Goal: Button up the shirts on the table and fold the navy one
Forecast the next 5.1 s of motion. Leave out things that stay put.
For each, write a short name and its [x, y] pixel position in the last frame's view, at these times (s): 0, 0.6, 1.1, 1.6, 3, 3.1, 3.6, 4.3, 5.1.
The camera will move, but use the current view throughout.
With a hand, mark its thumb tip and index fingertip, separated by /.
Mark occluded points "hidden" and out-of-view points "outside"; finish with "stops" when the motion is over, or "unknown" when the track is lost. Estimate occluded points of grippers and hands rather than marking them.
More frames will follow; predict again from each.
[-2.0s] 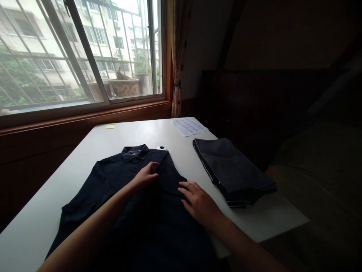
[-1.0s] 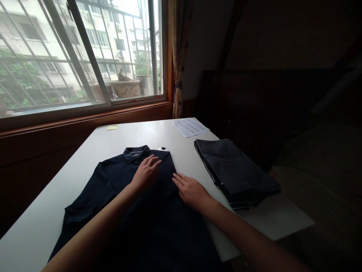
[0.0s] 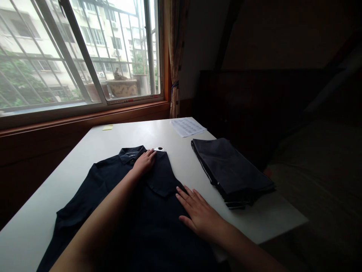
navy short-sleeved button shirt: [134, 209] [135, 213] [135, 213] [135, 213] [130, 220] [133, 223] [139, 220] [139, 216] [132, 208]
left hand: [154, 159]/[157, 152] [110, 178]/[114, 168] [74, 235]/[80, 211] [100, 212]/[103, 194] unknown
right hand: [181, 218]/[175, 196] [187, 215]/[180, 196] [182, 201]/[172, 190] [182, 203]/[173, 192] [196, 212]/[191, 210] [196, 195]/[194, 197] [201, 205]/[198, 196] [201, 195]/[196, 183] [177, 174]/[176, 168]

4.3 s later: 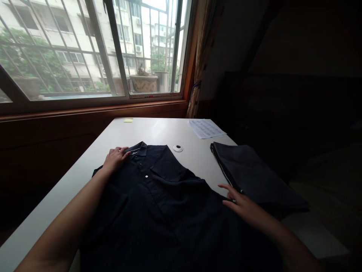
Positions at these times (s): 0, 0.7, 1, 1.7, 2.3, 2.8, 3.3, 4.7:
navy short-sleeved button shirt: [159, 207] [153, 199] [151, 191] [152, 191] [153, 193] [151, 195] [153, 202] [148, 191]
left hand: [130, 152]/[128, 147] [96, 153]/[92, 150] [83, 159]/[78, 156] unknown
right hand: [225, 200]/[218, 186] [198, 174]/[196, 168] [186, 161]/[186, 155] [211, 193]/[208, 184] [215, 195]/[214, 184] [220, 200]/[216, 185] [229, 197]/[222, 186] [209, 169]/[201, 163]

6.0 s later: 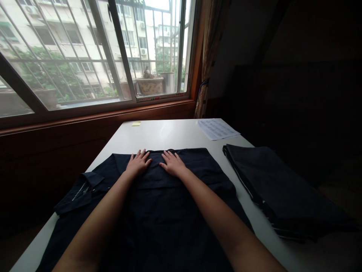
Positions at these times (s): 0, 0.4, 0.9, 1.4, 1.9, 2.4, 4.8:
navy short-sleeved button shirt: [154, 198] [156, 197] [156, 197] [156, 197] [156, 197] [160, 201] [160, 209]
right hand: [160, 163]/[163, 154] [184, 157]/[187, 149] [205, 154]/[207, 148] [179, 164]/[180, 155] [202, 159]/[204, 151] [231, 183]/[226, 171] outside

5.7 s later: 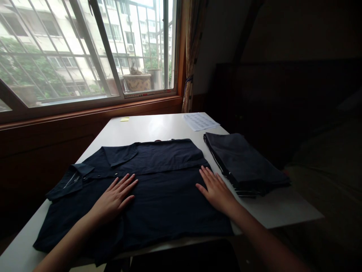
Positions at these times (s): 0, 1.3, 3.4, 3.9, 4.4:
navy short-sleeved button shirt: [144, 184] [144, 184] [146, 185] [147, 181] [147, 178]
left hand: [133, 197]/[138, 181] [133, 178]/[135, 167] unknown
right hand: [197, 185]/[199, 171] [193, 168]/[195, 158] [244, 208]/[238, 203] unknown

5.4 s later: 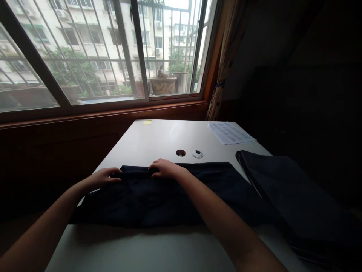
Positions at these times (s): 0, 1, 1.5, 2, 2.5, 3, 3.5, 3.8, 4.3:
left hand: [122, 179]/[122, 177] [127, 165]/[125, 162] unknown
right hand: [153, 177]/[149, 171] [156, 164]/[158, 161] [157, 164]/[159, 162] [154, 166]/[157, 165] [163, 168]/[163, 162] [169, 168]/[170, 164] [226, 171]/[227, 170] [227, 164]/[226, 165] [228, 161]/[227, 161]

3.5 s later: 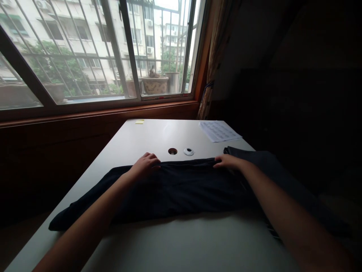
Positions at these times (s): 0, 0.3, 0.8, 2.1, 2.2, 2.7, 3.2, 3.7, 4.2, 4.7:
left hand: [159, 167]/[160, 164] [168, 164]/[166, 164] [168, 162]/[166, 162] [165, 173]/[168, 164] [162, 172]/[166, 164] [147, 197]/[151, 181] [125, 188]/[127, 174] [158, 182]/[160, 169] [135, 170]/[138, 161] [121, 167]/[123, 159]
right hand: [214, 167]/[215, 166] [215, 160]/[215, 161] [216, 157]/[216, 158] [213, 169]/[213, 161] [214, 169]/[213, 160] [201, 197]/[196, 183] [221, 193]/[222, 180] [171, 184]/[171, 169] [209, 163]/[212, 155] [211, 162]/[213, 155]

